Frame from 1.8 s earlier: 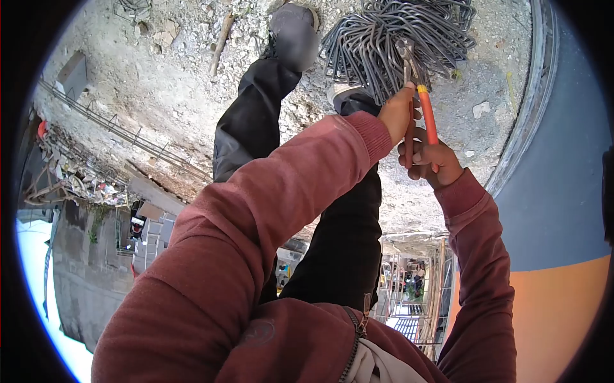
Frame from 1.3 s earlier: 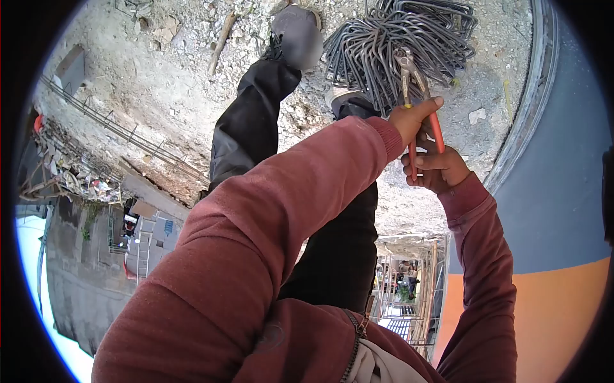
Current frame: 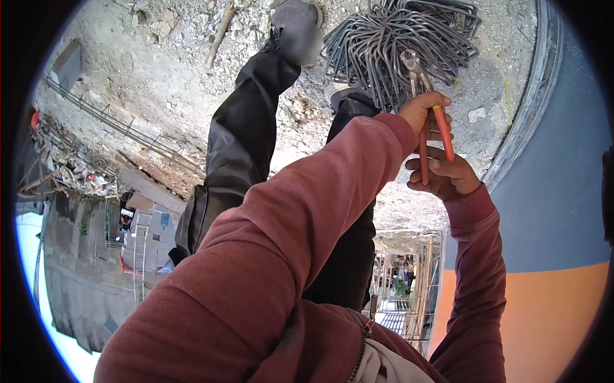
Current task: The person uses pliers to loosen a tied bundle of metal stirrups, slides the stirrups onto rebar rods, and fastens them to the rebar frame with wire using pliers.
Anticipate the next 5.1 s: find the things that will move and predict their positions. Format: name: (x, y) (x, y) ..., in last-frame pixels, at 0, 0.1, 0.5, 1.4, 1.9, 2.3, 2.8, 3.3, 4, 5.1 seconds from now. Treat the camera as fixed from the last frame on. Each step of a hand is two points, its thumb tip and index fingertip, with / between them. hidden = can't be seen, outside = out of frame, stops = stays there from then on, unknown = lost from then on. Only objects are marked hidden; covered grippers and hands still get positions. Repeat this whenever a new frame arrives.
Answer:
orange-handled pliers: (426, 107) (427, 107) (424, 104) (415, 111) (414, 92) (415, 91) (430, 89) (432, 85) (401, 131) hidden
left hand: (445, 99)/(439, 107) (446, 101)/(438, 107) (444, 105)/(435, 108) (424, 106)/(415, 118) (389, 85)/(391, 94) (405, 75)/(410, 80) (425, 96)/(412, 83) (401, 79)/(380, 38) (371, 84)/(372, 51) unknown
right hand: (426, 163)/(421, 156) (424, 159)/(438, 144) (410, 164)/(420, 149) (401, 169)/(396, 147) (426, 176)/(410, 140) (414, 137)/(418, 117) (428, 138)/(428, 118) (434, 120)/(441, 112) (383, 155)/(388, 163) unknown

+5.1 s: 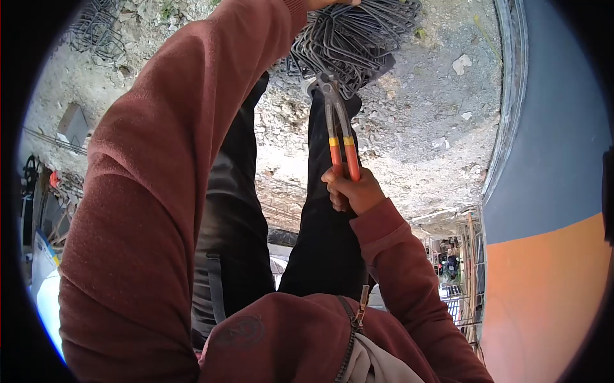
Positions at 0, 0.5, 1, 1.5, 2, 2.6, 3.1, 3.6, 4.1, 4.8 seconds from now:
orange-handled pliers: hidden (376, 66) (377, 68) (378, 66) (363, 60) (355, 73) (377, 137) (429, 153) (424, 95) (424, 95)
large tied bundle of metal stirrups: hidden (355, 31) (354, 29) (355, 29) (362, 27) (361, 30) (352, 27) (336, 21) stops

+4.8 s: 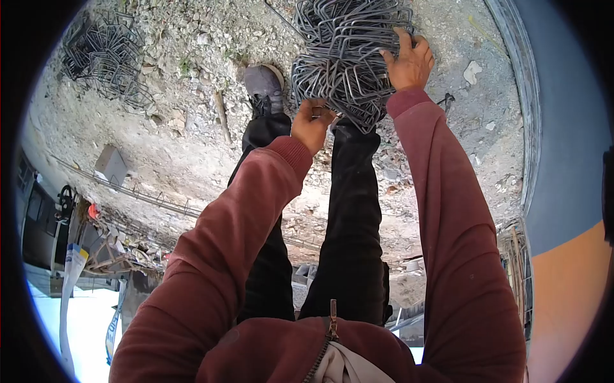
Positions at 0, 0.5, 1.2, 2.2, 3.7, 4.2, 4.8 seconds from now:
small stack of metal stirrups: (384, 46) (374, 60) outside hidden outside outside (166, 360)
left hand: (333, 116)/(327, 103) (356, 125)/(353, 110) (393, 379)/(409, 380) unknown
right hand: (387, 52)/(401, 33) (392, 79)/(402, 74) outside unknown

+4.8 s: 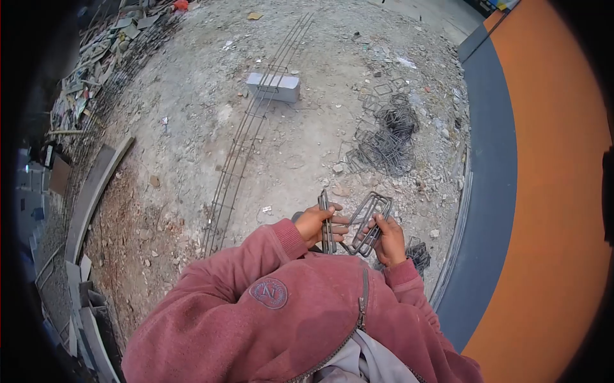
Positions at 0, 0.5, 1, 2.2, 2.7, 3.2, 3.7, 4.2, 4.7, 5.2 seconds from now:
small stack of metal stirrups: (369, 222) (395, 178) (393, 93) (356, 49) (350, 49) (345, 49) stops
handful of metal stirrups: (325, 222) (285, 146) (254, 94) (305, 6) (312, 13) (313, 8) (317, 10) (314, 12) (316, 5) (311, 14)
left hand: (336, 211)/(342, 212) (287, 139)/(294, 142) (256, 90)/(256, 91) (303, 5)/(304, 7) (313, 11)/(314, 12) (312, 7)/(313, 8) (317, 11)/(318, 11) (322, 8)/(322, 9) (320, 8)/(321, 7) (320, 17)/(321, 15)
right hand: (381, 216)/(375, 218) (399, 142)/(398, 141) (389, 56)/(389, 58) (347, 29)/(349, 30) (317, 12)/(316, 13) (315, 8)/(315, 9) (319, 8)/(319, 10) (319, 9)/(319, 10) (315, 4)/(315, 5) (311, 12)/(309, 14)

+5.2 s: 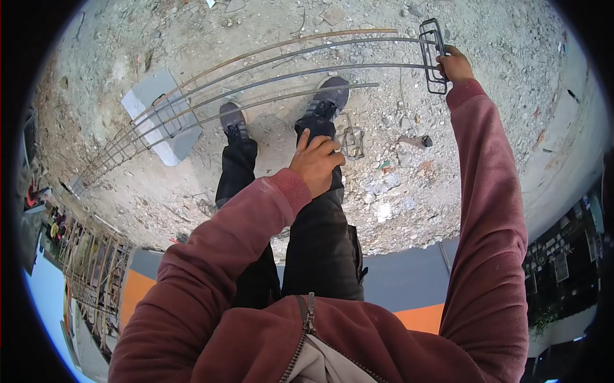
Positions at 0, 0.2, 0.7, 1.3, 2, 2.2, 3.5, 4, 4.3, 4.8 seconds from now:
handful of metal stirrups: (434, 56) (410, 55) (377, 55) (233, 84) (217, 89) (244, 76) hidden hidden hidden hidden
rectangular metal stirrup: hidden hidden hidden hidden hidden hidden (295, 56) (404, 47) (435, 60) (391, 59)
rectangular metal stirrup: hidden hidden hidden hidden hidden hidden (380, 57) (467, 121) (413, 157) (403, 144)
left hand: (323, 168)/(340, 164) (319, 165)/(335, 161) (286, 166)/(299, 161) (228, 142)/(229, 128) (202, 145)/(200, 132) (201, 134)/(199, 122) (291, 81)/(285, 70) (403, 70)/(400, 61) (433, 82)/(431, 74) (394, 85)/(391, 80)
right hand: (439, 57)/(437, 48) (417, 55)/(411, 46) (378, 58)/(373, 48) (233, 89)/(232, 85) (216, 94)/(223, 90) (242, 85)/(249, 81) (379, 62)/(380, 57) (465, 125)/(465, 123) (410, 161)/(410, 159) (399, 150)/(399, 147)

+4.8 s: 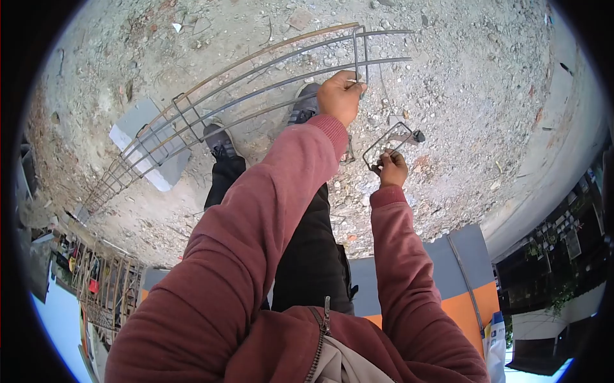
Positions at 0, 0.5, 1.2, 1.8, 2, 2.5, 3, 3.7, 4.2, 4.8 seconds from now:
rectangular metal stirrup: (361, 57) (337, 64) (240, 93) (260, 82) stops
rectangular metal stirrup: (388, 146) (369, 142) (353, 144) (305, 154) (315, 156) (318, 214) (280, 226) (292, 226) (298, 226) hidden
left hand: (365, 87)/(361, 82) (343, 89)/(335, 86) (245, 112)/(240, 109) (240, 125)/(237, 119) (208, 171)/(206, 169) (184, 134)/(176, 128) (181, 132)/(176, 126) (265, 95)/(259, 90) (234, 121)/(227, 110) (216, 260)/(209, 248)
right hand: (384, 154)/(384, 151) (366, 149)/(366, 146) (351, 152)/(350, 149) (303, 165)/(304, 162) (315, 167)/(317, 163) (314, 221)/(316, 217) (277, 243)/(279, 239) (289, 244)/(290, 239) (297, 239)/(297, 236) (319, 244)/(324, 235)

